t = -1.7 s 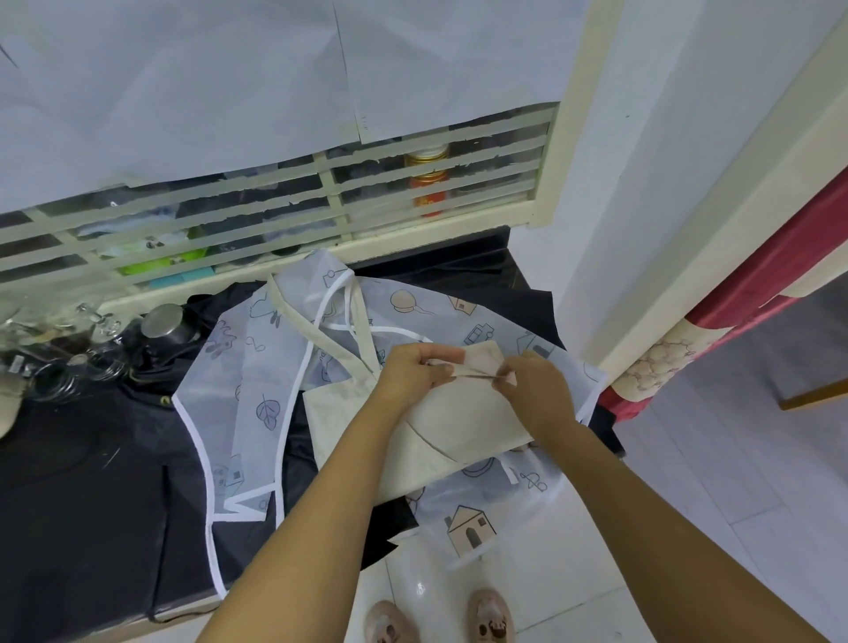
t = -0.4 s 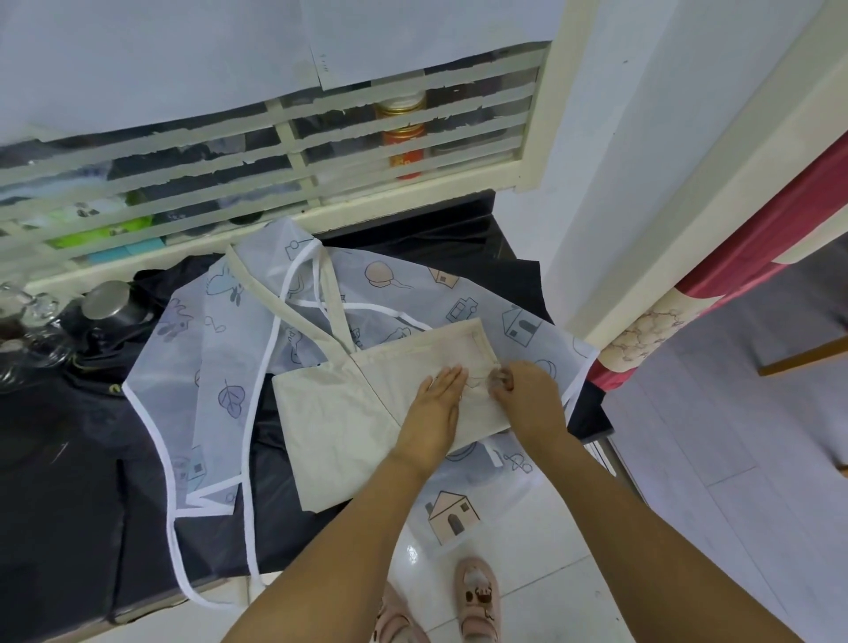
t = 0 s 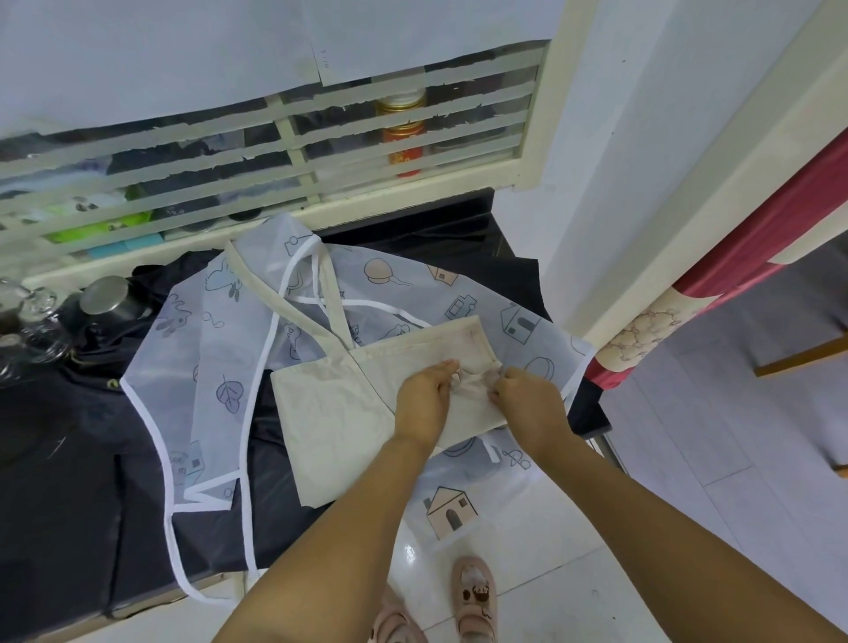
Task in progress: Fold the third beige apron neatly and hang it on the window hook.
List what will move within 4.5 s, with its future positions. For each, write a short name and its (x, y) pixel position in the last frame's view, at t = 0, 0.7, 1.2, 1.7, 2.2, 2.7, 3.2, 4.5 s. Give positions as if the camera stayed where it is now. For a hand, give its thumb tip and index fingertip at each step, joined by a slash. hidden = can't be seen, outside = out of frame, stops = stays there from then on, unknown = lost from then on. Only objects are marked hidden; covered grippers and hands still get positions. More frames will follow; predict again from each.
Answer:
beige cloth apron: (382, 408) (380, 407) (383, 407) (382, 408) (371, 414) (325, 412) (329, 416) (335, 468)
left hand: (439, 380)/(452, 361) (453, 395)/(458, 366) (450, 404)/(463, 372) (451, 403)/(449, 388) (428, 408)/(427, 369) (338, 426)/(348, 425) (297, 398)/(304, 407) (286, 488)/(268, 448)
right hand: (498, 401)/(499, 392) (478, 403)/(485, 390) (452, 403)/(449, 403) (464, 362)/(478, 376) (441, 363)/(447, 369) (326, 392)/(334, 379) (294, 471)/(300, 429) (394, 502)/(357, 478)

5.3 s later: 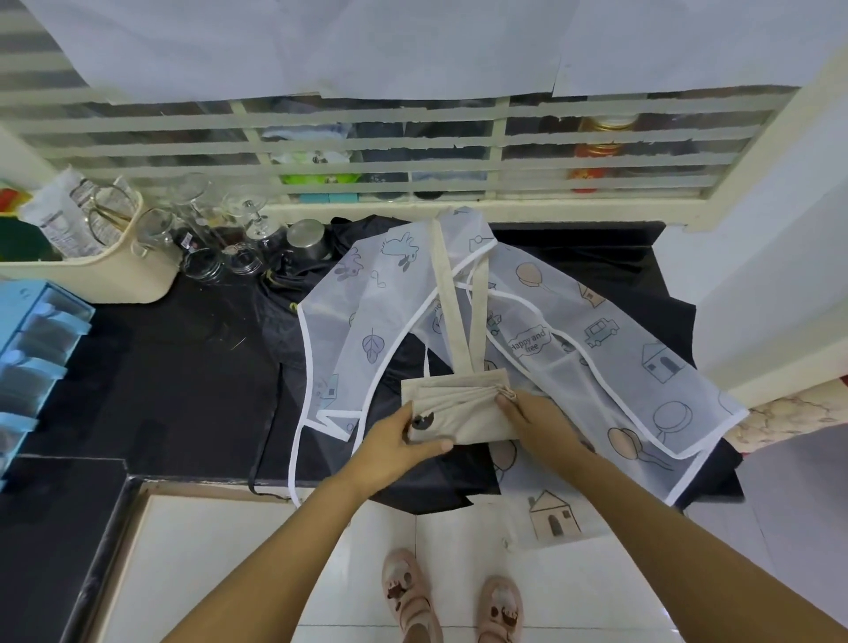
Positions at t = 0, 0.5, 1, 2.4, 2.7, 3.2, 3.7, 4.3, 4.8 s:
beige cloth apron: (460, 408) (456, 408) (460, 389) (520, 370) (532, 368) (525, 331) (452, 278) (498, 333) (509, 366)
left hand: (447, 440)/(441, 408) (425, 386)/(398, 392) (435, 359)/(422, 370) (498, 330)/(516, 338) (508, 303)/(546, 323) (520, 311)/(520, 302) (423, 246)/(429, 257) (496, 279)/(478, 303) (536, 344)/(527, 345)
right hand: (498, 396)/(493, 405) (501, 371)/(502, 389) (489, 359)/(512, 346) (566, 341)/(505, 313) (580, 344)/(524, 357) (523, 346)/(516, 347) (500, 335)/(497, 320) (483, 304)/(489, 304) (557, 324)/(550, 295)

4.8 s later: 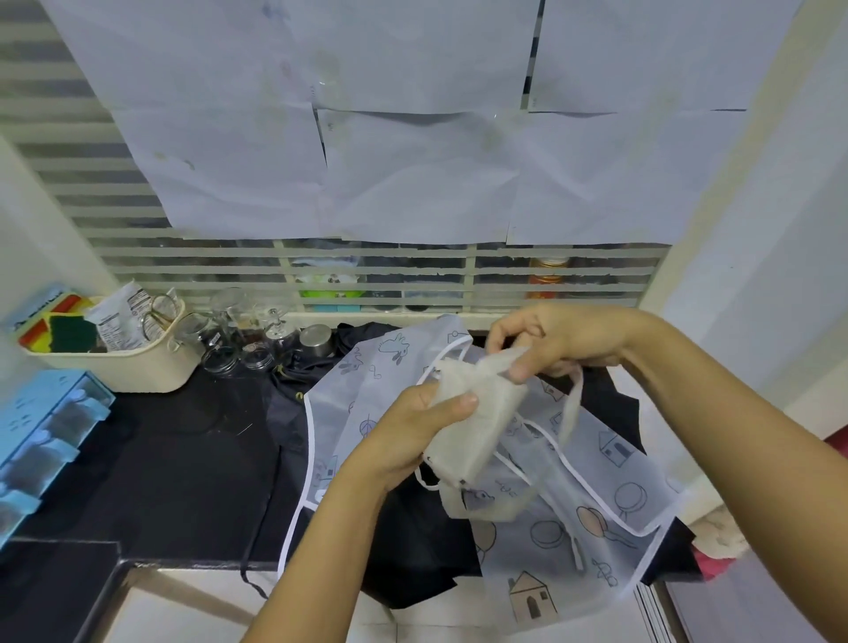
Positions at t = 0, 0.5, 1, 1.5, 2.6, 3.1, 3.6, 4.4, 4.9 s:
beige cloth apron: (473, 419) (448, 461) (437, 428) (466, 468) (363, 270) (273, 188) (272, 198) (364, 81) (327, 69)
left hand: (490, 402)/(486, 406) (456, 456)/(469, 464) (446, 403)/(439, 405) (479, 416)/(492, 429) (349, 245)/(367, 240) (276, 189)/(292, 189) (280, 187)/(305, 183) (349, 73)/(376, 100) (318, 101)/(353, 83)
right hand: (501, 387)/(497, 371) (548, 291)/(531, 273) (420, 361)/(473, 276) (421, 464)/(437, 327) (451, 270)/(462, 293) (334, 91)/(362, 164) (281, 225)/(271, 155) (453, 16)/outside outside

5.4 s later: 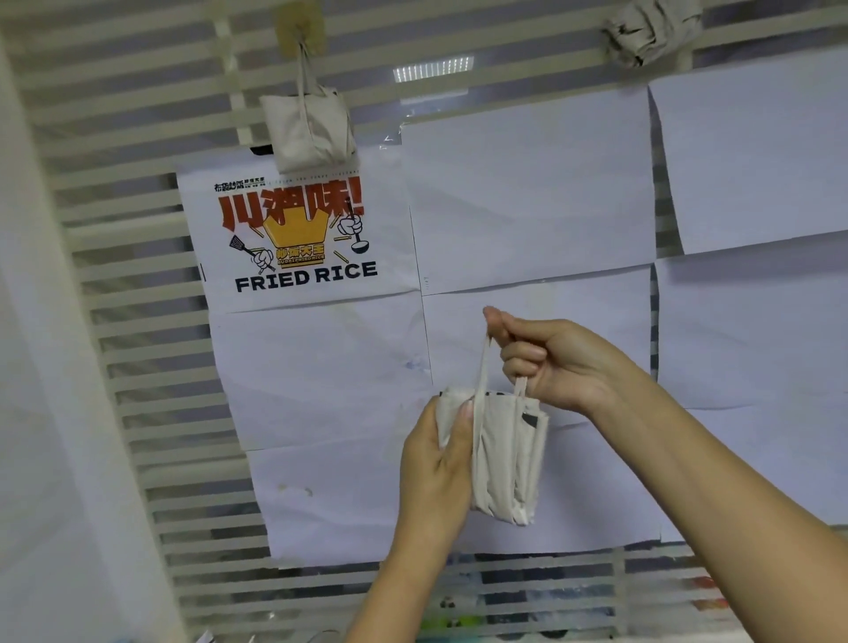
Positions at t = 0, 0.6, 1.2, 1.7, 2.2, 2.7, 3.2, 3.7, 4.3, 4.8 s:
beige cloth apron: (496, 452) (511, 479) (429, 338) (355, 249) (298, 144) (266, 143) (269, 121) (287, 91) (315, 107) (299, 144)
left hand: (469, 397)/(488, 405) (496, 427)/(515, 442) (446, 319)/(423, 337) (358, 227)/(361, 236) (281, 105)/(293, 144) (256, 115)/(285, 147) (255, 99)/(267, 126) (270, 81)/(271, 97) (296, 81)/(303, 117) (299, 138)/(293, 148)
right hand: (494, 330)/(483, 323) (504, 324)/(498, 325) (448, 250)/(444, 257) (333, 155)/(343, 151) (283, 19)/(277, 23) (300, 35)/(298, 43) (276, 7)/(273, 15) (287, 28)/(292, 26) (313, 39)/(302, 31) (305, 138)/(301, 83)

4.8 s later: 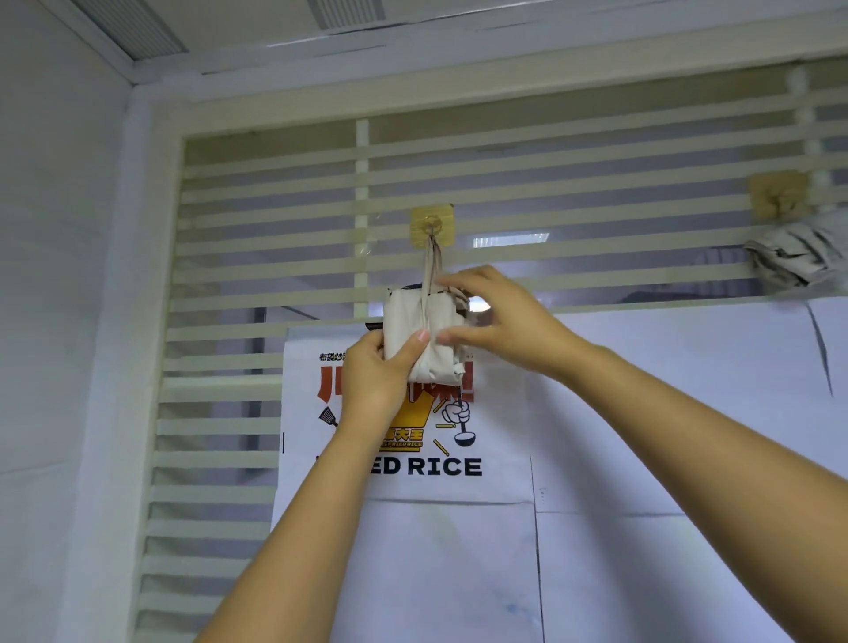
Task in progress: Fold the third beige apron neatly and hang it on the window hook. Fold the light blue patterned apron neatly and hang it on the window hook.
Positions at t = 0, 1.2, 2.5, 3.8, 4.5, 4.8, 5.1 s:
left hand: (424, 327)/(412, 332) outside unknown
right hand: (433, 330)/(434, 277) outside unknown

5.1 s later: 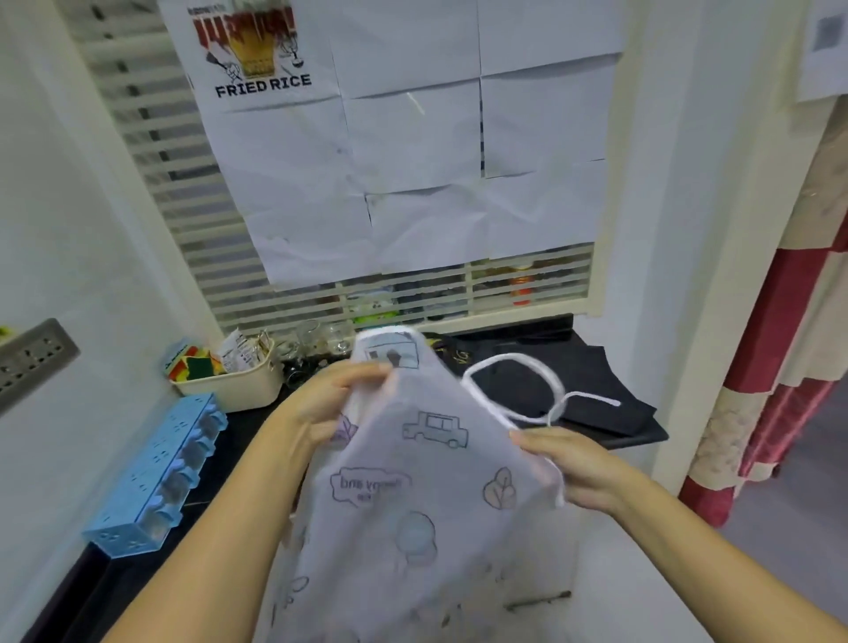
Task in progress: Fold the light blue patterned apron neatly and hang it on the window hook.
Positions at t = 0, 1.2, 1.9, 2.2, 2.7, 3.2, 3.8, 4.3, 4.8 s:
light blue patterned apron: (417, 517) (488, 308) (484, 338) (486, 344) (475, 356) (482, 376) (474, 402) stops
left hand: (397, 386)/(406, 374) (388, 200)/(384, 196) (427, 296)/(430, 295) (421, 298)/(423, 295) (449, 326)/(438, 312) (469, 348)/(449, 343) (500, 432)/(480, 422) (498, 435)/(495, 404) (543, 454)/(524, 414)
right hand: (504, 443)/(488, 452) (525, 230)/(506, 215) (497, 300)/(498, 298) (490, 292)/(491, 287) (493, 321)/(497, 320) (495, 366)/(489, 354) (502, 392)/(496, 368) (614, 469)/(616, 463) (629, 476)/(637, 467)

